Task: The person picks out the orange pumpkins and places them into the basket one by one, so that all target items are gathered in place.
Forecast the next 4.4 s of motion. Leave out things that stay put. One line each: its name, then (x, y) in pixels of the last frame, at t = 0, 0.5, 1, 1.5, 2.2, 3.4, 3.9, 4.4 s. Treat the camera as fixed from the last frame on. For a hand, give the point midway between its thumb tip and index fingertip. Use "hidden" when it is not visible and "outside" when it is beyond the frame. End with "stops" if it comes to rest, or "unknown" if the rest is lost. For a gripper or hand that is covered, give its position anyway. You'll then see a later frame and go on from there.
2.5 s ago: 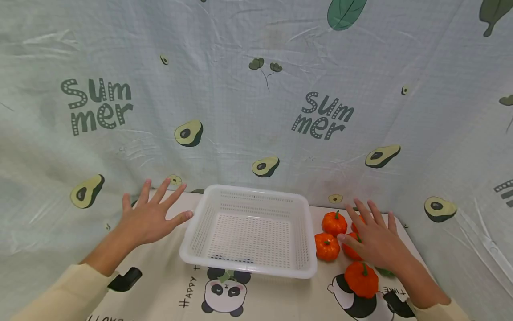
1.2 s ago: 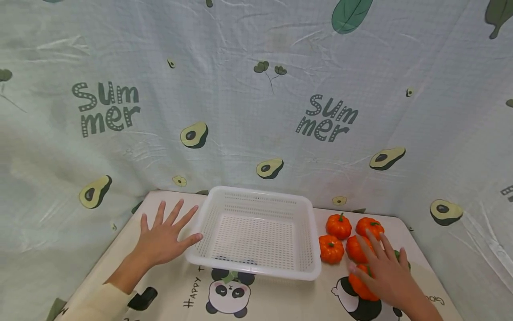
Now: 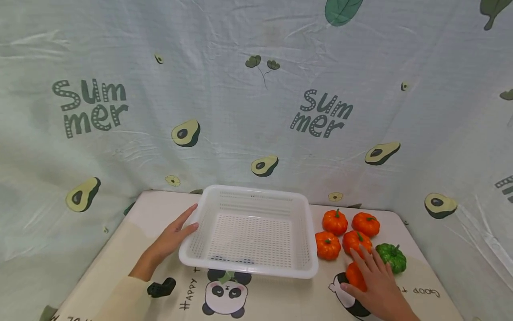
small orange pumpkin: (359, 276) (359, 276) (362, 275) (360, 274) (357, 271) (346, 258) (338, 251) (328, 243)
right hand: (341, 266) (348, 267) (355, 270) (353, 272) (350, 269) (338, 255) (331, 249) (322, 242)

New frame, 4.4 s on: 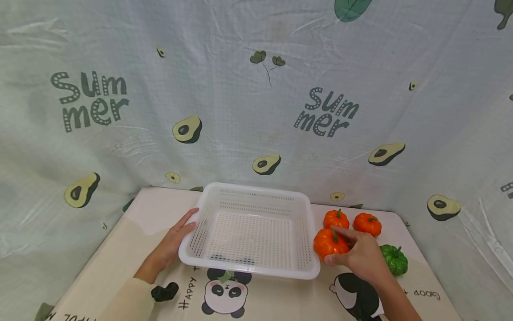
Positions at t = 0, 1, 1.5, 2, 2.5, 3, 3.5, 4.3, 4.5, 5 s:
small orange pumpkin: (330, 244) (311, 231) (299, 228) (289, 225) (281, 223) (275, 219) (270, 217) (262, 215) (259, 214) (254, 212)
right hand: (324, 243) (304, 229) (292, 224) (282, 221) (274, 219) (268, 216) (263, 215) (256, 211) (254, 210) (249, 208)

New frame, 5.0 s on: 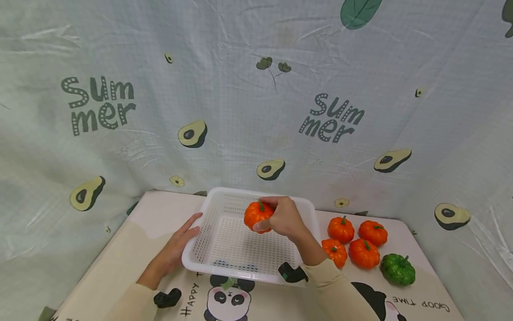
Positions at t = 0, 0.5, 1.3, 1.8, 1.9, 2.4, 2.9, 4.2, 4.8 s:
small orange pumpkin: (259, 217) (254, 216) (249, 214) (246, 214) (245, 213) (243, 214) (239, 213) (236, 215) (234, 217)
right hand: (253, 212) (248, 212) (242, 210) (239, 209) (239, 208) (236, 210) (233, 210) (229, 212) (227, 215)

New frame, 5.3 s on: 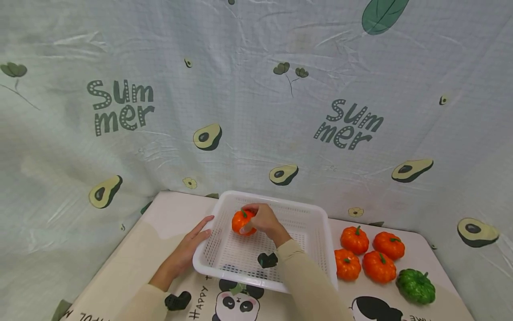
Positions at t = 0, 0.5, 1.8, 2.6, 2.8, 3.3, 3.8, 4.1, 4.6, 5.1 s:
right hand: (238, 220) (237, 221) (235, 224) (238, 220) (243, 215) (259, 212) (274, 212) (287, 215) (308, 218) (327, 225)

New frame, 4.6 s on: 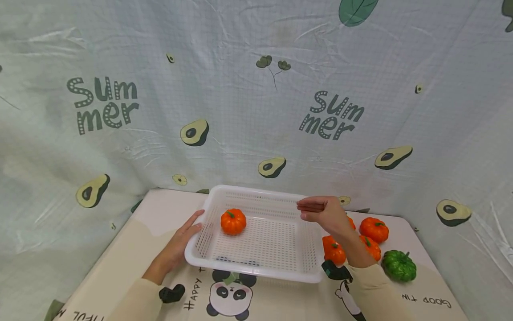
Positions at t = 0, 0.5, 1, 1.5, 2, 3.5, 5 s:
small orange pumpkin: (334, 251) (334, 251) (334, 251) (334, 251) (335, 249) (337, 243) (336, 229)
right hand: (296, 208) (314, 215) (328, 224) (335, 236) (329, 244) (331, 241) (332, 228)

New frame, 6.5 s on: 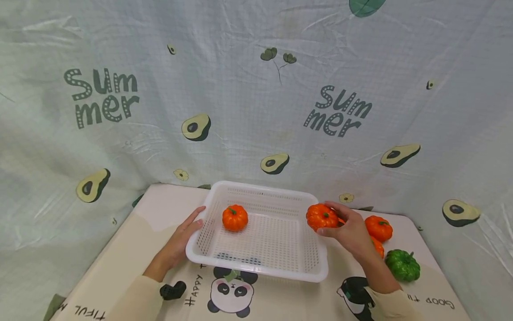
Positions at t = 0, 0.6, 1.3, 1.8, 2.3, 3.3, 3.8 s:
small orange pumpkin: (322, 218) (316, 218) (308, 215) (302, 214) (295, 212) (283, 211) (279, 210)
right hand: (318, 216) (312, 215) (304, 213) (297, 212) (291, 209) (278, 209) (275, 207)

